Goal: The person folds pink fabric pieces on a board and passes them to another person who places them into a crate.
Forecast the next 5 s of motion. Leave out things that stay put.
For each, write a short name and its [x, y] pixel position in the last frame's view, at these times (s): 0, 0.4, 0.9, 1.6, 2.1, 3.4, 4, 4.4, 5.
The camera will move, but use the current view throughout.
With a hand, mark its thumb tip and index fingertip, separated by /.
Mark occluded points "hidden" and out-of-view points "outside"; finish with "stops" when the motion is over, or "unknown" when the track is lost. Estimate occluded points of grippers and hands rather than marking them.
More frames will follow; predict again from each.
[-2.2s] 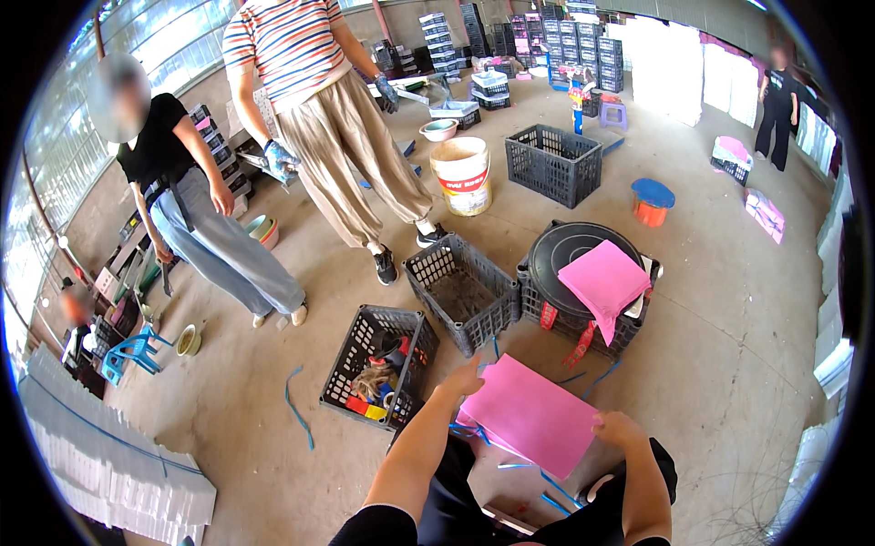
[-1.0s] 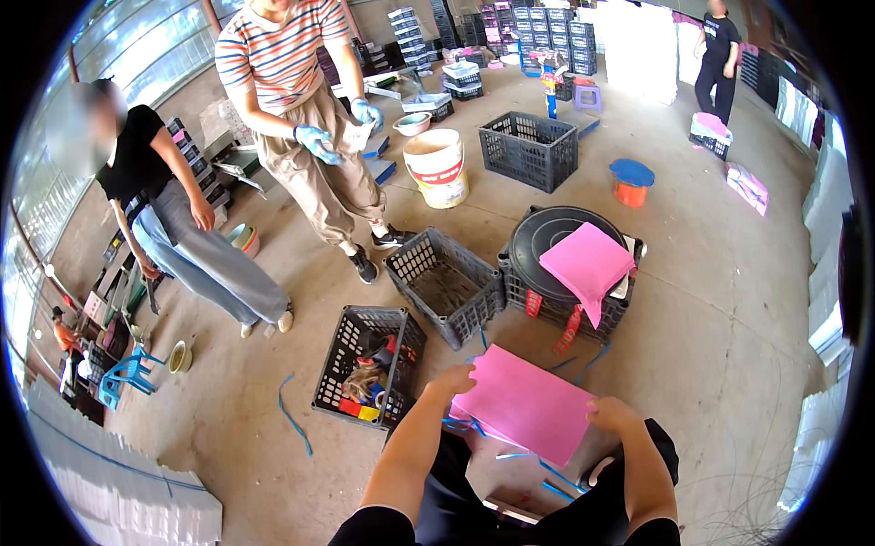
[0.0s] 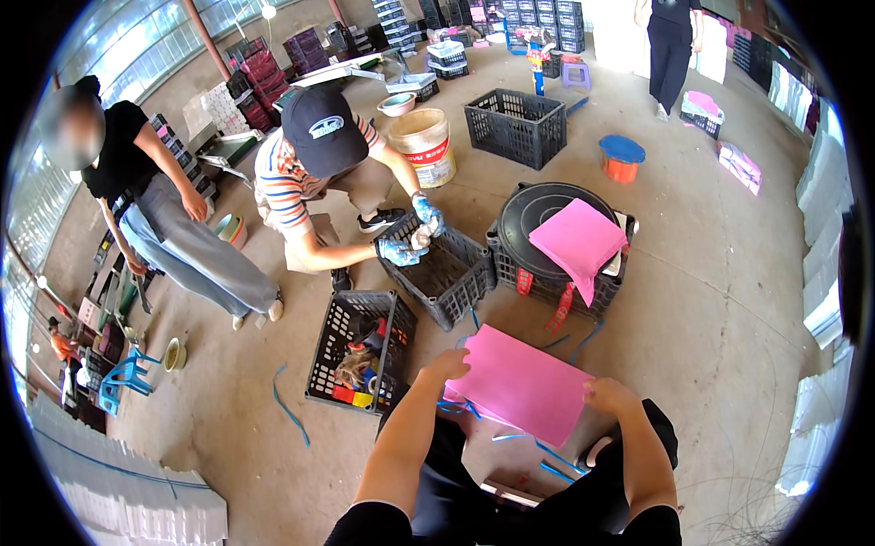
right hand: [586, 399]/[587, 389] [585, 399]/[586, 388] [582, 399]/[582, 386] [587, 397]/[587, 384] [583, 399]/[584, 388] [587, 394]/[589, 389] [585, 399]/[586, 390] [585, 399]/[586, 389] [591, 274]/[592, 279]

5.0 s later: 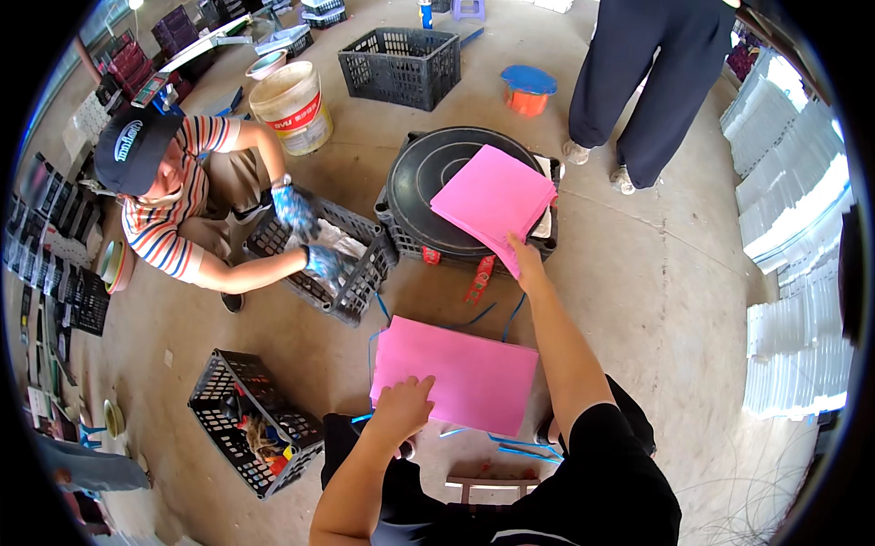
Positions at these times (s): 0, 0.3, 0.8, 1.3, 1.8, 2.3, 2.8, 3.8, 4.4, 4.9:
small bundle of pink fabric squares: [494, 198] [483, 199] [486, 184] [332, 215] [259, 238] stops
pink fabric sheet: [455, 374] [455, 374] [455, 374] [455, 374] [455, 374] [455, 374] [443, 381] [415, 373] stops
left hand: [428, 407]/[429, 380] [432, 413]/[433, 386] [430, 419]/[431, 392] [422, 429]/[429, 404] [406, 439]/[410, 417] [419, 437]/[422, 410] [431, 445]/[429, 428] [386, 363]/[379, 359] stops
right hand: [507, 238]/[507, 242] [498, 234]/[497, 241] [507, 195]/[505, 194] [352, 186]/[346, 186] [376, 261]/[377, 246] [521, 401]/[524, 391] [511, 399]/[517, 391] [435, 398]/[430, 376] [415, 374]/[412, 347] [423, 351]/[424, 323]

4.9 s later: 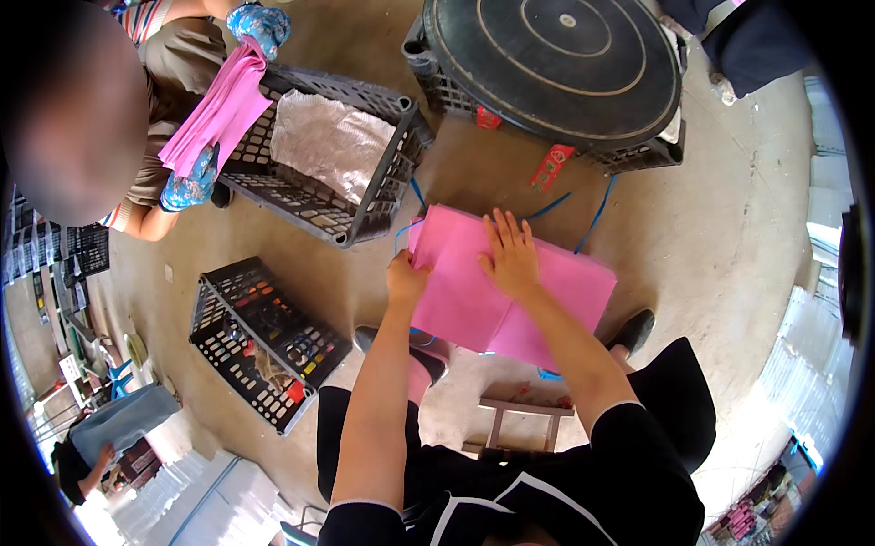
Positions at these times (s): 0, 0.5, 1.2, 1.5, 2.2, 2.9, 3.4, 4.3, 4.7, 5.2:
pink fabric sheet: [462, 280] [471, 274] [471, 270] [474, 271] [499, 280] [492, 272] [494, 275] [489, 272] [528, 257] [525, 263]
pink fabric square: hidden hidden hidden hidden hidden [481, 321] [482, 329] [469, 344] [509, 330] [496, 348]
left hand: [430, 265]/[416, 262] [429, 266]/[414, 262] [432, 262]/[420, 258] [430, 262]/[416, 255] [512, 266]/[512, 242] [480, 350]/[504, 338] [474, 359]/[500, 348] [448, 363]/[473, 353] [486, 350]/[516, 338] [474, 372]/[502, 361]
right hand: [483, 254]/[489, 217] [446, 336]/[431, 313] [497, 298]/[495, 263] [520, 254]/[534, 240] [558, 304]/[567, 304] [553, 305]/[561, 296] [556, 310]/[568, 301] [549, 300]/[558, 295] [558, 282]/[561, 257] [515, 300]/[518, 264]

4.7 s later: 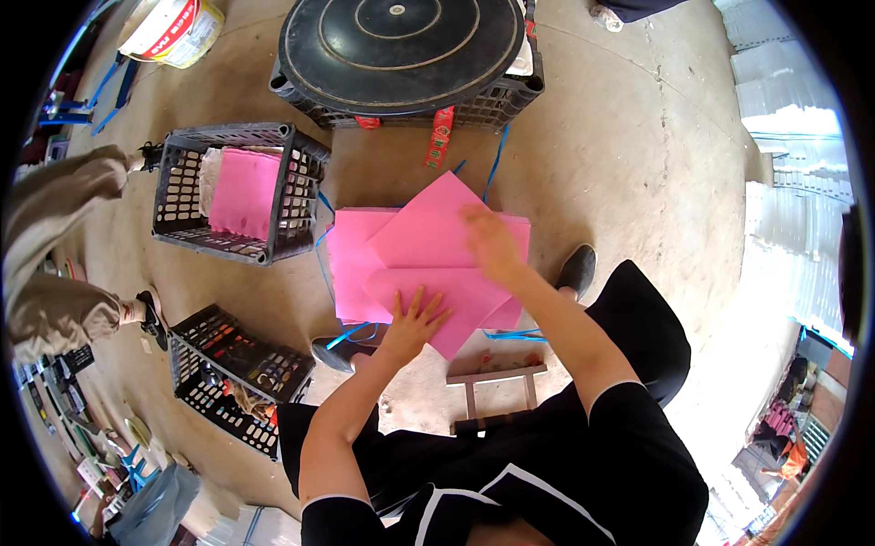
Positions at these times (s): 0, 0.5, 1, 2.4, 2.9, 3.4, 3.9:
pink fabric square: [440, 303] [435, 324] [432, 329] [425, 357] [414, 374] [427, 371] [399, 391]
left hand: [425, 328]/[449, 309] [422, 352]/[444, 334] [411, 357]/[436, 342] [397, 378]/[415, 362] [380, 397]/[402, 379] [401, 391]/[416, 379] [389, 400]/[402, 391]
right hand: [467, 243]/[461, 219] [433, 272]/[424, 238] [433, 274]/[423, 240] [429, 299]/[409, 285] [429, 299]/[410, 284] [434, 313]/[409, 291] [436, 305]/[417, 287]

